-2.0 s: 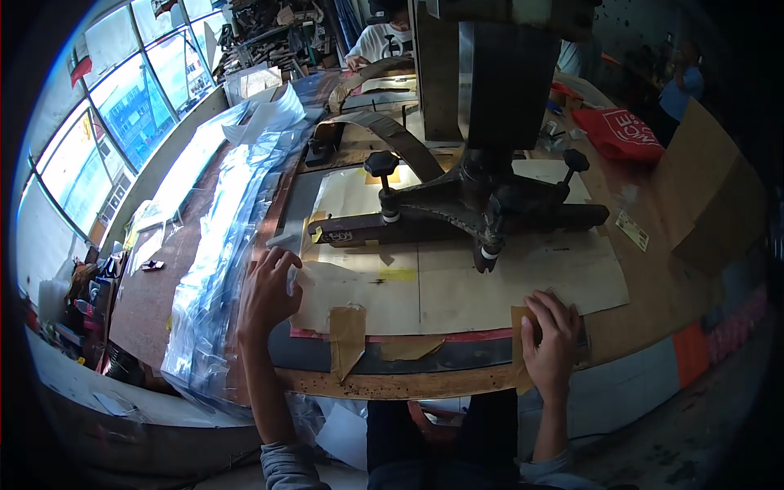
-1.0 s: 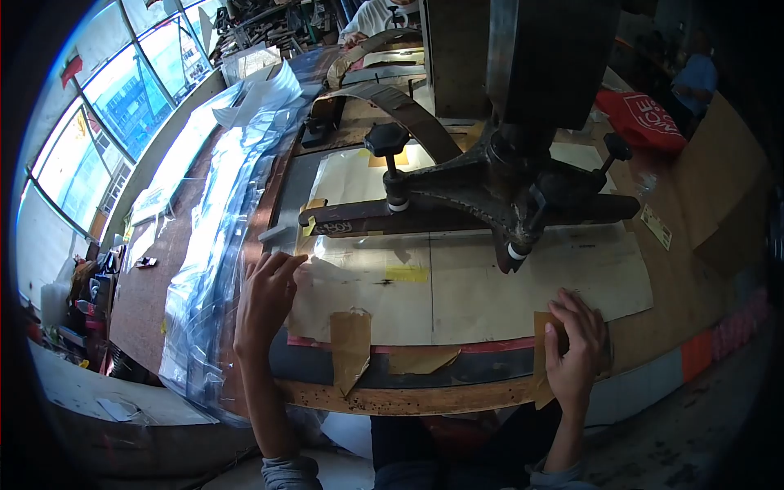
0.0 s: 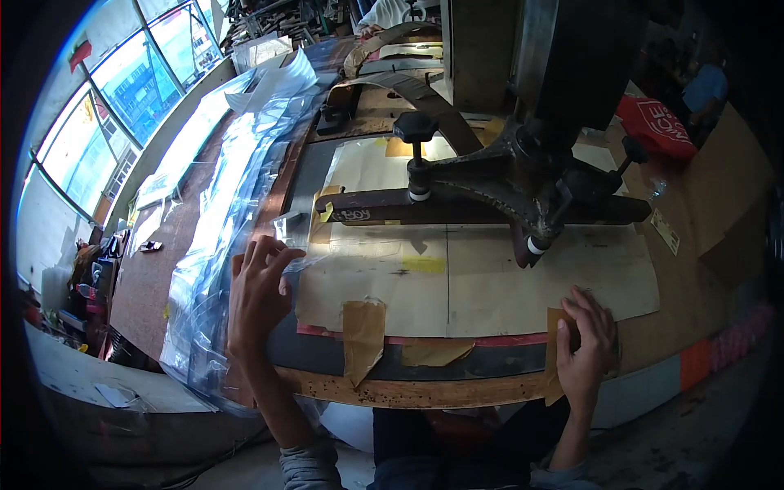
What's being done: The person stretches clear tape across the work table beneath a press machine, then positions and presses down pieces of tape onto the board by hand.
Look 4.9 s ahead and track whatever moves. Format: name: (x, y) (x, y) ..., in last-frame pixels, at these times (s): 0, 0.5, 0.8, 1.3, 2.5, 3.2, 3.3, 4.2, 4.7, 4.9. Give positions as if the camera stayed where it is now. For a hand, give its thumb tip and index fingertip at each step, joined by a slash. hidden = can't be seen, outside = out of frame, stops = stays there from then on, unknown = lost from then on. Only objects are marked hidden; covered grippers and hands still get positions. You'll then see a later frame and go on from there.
clear plastic sheet: (429, 282) (442, 295) (434, 318) (430, 323) (471, 329) (465, 357) (462, 356) (465, 349) (476, 336) (470, 335)
left hand: (283, 282)/(297, 259) (342, 314)/(366, 289) (364, 363)/(382, 333) (359, 372)/(374, 347) (386, 380)/(395, 368) (385, 377)/(400, 372) (385, 378)/(397, 375) (373, 374)/(382, 365) (388, 346)/(373, 292) (366, 338)/(349, 311)
right hand: (566, 324)/(568, 305) (565, 325)/(571, 301) (549, 329)/(557, 293) (585, 322)/(586, 299) (620, 286)/(619, 283) (658, 350)/(659, 341) (661, 346)/(661, 338) (654, 303)/(666, 286) (659, 299)/(664, 287) (664, 296)/(667, 287)

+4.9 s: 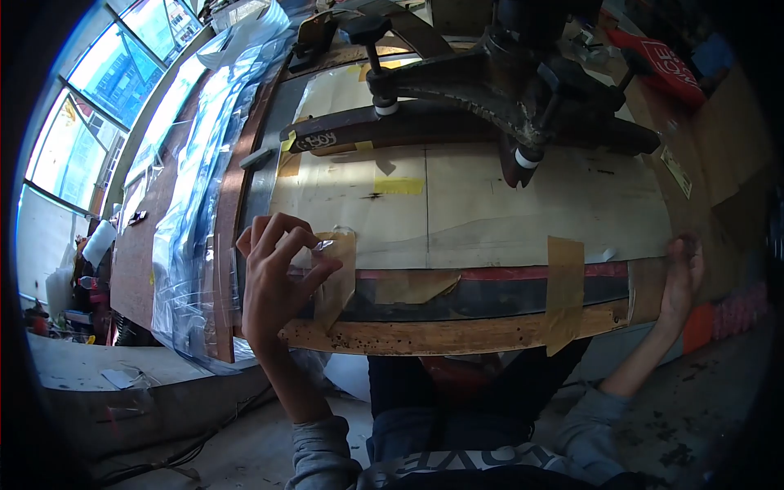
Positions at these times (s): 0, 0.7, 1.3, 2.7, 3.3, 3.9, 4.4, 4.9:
clear plastic sheet: (456, 267) (467, 277) (461, 242) (470, 246) (464, 244) (463, 247) (472, 252) (462, 269)
left hand: (336, 274)/(314, 244) (313, 285)/(301, 294) (239, 200)/(245, 237) (290, 212)/(290, 205) (293, 217)/(280, 212) (293, 231)/(293, 217) (310, 243)/(295, 232) (311, 251)/(301, 238)
right hand: (679, 241)/(682, 231) (693, 236)/(691, 232) (712, 197)/(700, 208) (714, 217)/(701, 224) (710, 220)/(701, 225) (709, 217)/(700, 221) (699, 216)/(710, 220) (401, 256)/(392, 223)

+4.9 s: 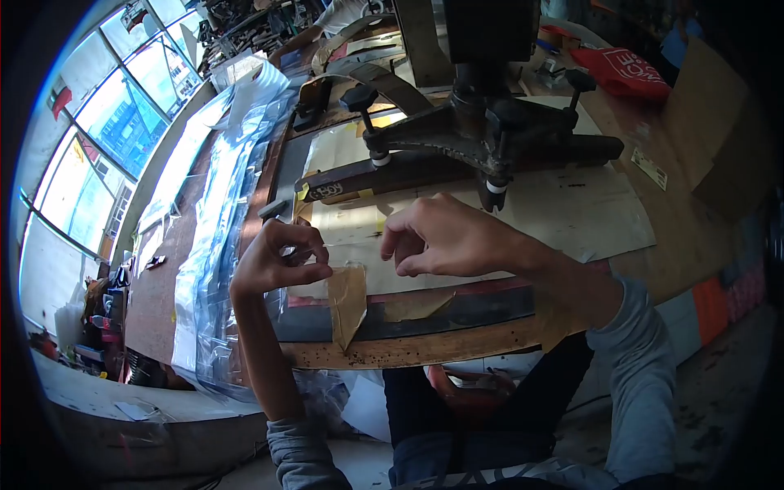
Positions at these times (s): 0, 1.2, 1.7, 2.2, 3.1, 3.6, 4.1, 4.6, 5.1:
clear plastic sheet: (453, 282) (440, 277) (443, 262) (471, 245) (474, 262) (475, 247) (473, 246) (476, 241) (478, 239)
left hand: (329, 276)/(320, 267) (320, 272)/(310, 261) (294, 248)/(284, 246) (272, 238)/(264, 240) (284, 265)/(279, 262) (313, 282)/(304, 278) (313, 282)/(302, 278) (309, 279)/(299, 274) (311, 266)/(296, 249)
right hand: (401, 274)/(393, 250) (495, 270)/(473, 235) (618, 242)/(600, 208) (670, 224)/(653, 182) (650, 222)/(641, 192) (613, 228)/(607, 210) (612, 224)/(606, 209) (605, 213)/(603, 205) (604, 195)/(605, 185)

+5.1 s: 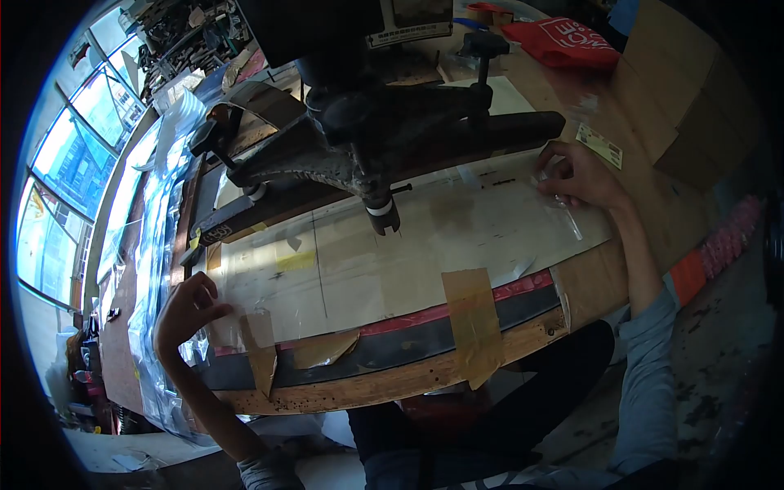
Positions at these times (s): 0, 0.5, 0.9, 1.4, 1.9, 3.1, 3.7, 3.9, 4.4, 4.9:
clear plastic sheet: (386, 263) (382, 264) (381, 261) (381, 258) (395, 279) (366, 324) stops
left hand: (228, 313)/(211, 298) (229, 299)/(210, 287) (221, 284)/(200, 267) (235, 299)/(223, 275) (241, 304)/(233, 302) (266, 278)/(267, 273) stops
right hand: (541, 188)/(543, 175) (530, 190)/(534, 187) (530, 191)/(525, 182) (534, 186)/(526, 173) (549, 204)/(570, 209) (330, 286)/(327, 278) (340, 285)/(330, 277) (340, 285)/(328, 277) (337, 286)/(328, 277) (332, 286)/(326, 277)

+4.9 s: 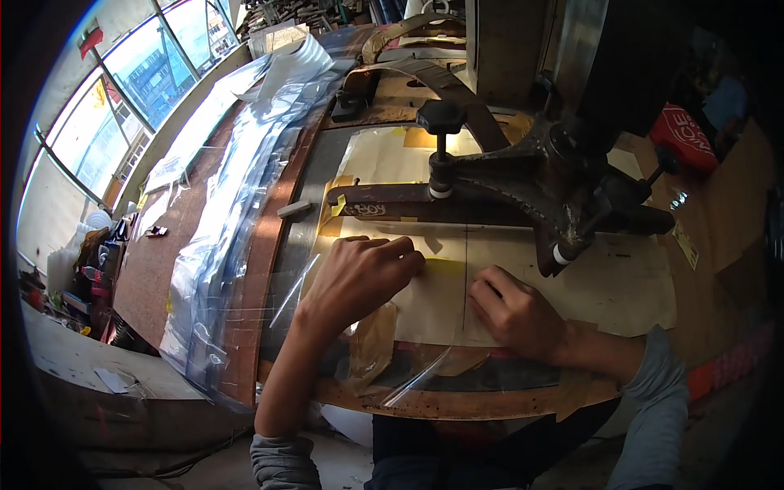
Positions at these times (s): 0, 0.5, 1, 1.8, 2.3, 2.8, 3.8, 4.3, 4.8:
small yellow tape strip: (442, 267) (442, 267) (442, 267) (450, 259) (452, 257) (452, 258) (475, 313) (606, 320) (609, 283)
left hand: (402, 273)/(413, 264) (414, 272)/(421, 264) (416, 272)/(430, 253) (412, 260)/(432, 238) (416, 253)/(436, 235) (418, 252)/(433, 242) (457, 309)/(455, 312) (581, 323)/(586, 325) (573, 294)/(592, 284)
right hand: (476, 302)/(477, 293) (485, 305)/(479, 293) (469, 297)/(467, 275) (456, 286)/(459, 264) (456, 285)/(455, 258) (459, 285)/(458, 253) (490, 329)/(476, 312) (618, 330)/(597, 319) (619, 278)/(618, 276)

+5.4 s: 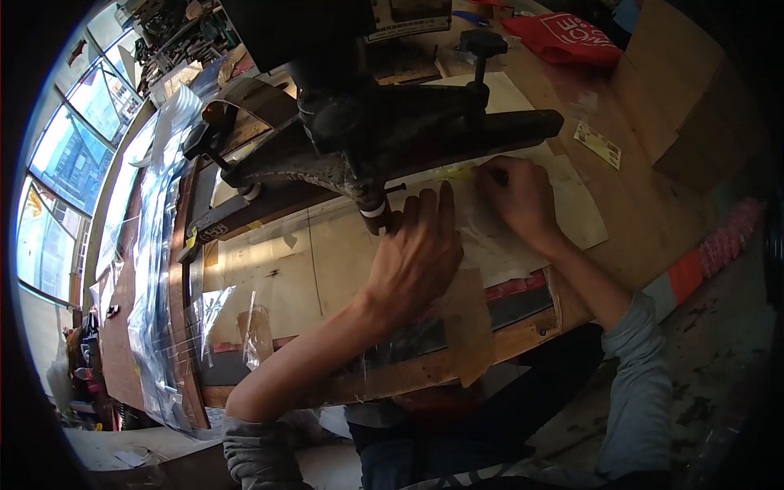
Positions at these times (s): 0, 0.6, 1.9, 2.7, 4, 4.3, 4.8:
left hand: (447, 241)/(445, 195) (462, 242)/(466, 194) (467, 231)/(458, 191) (462, 229)/(454, 194) (459, 227)/(447, 186) (461, 220)/(443, 182) (463, 228)/(447, 195)

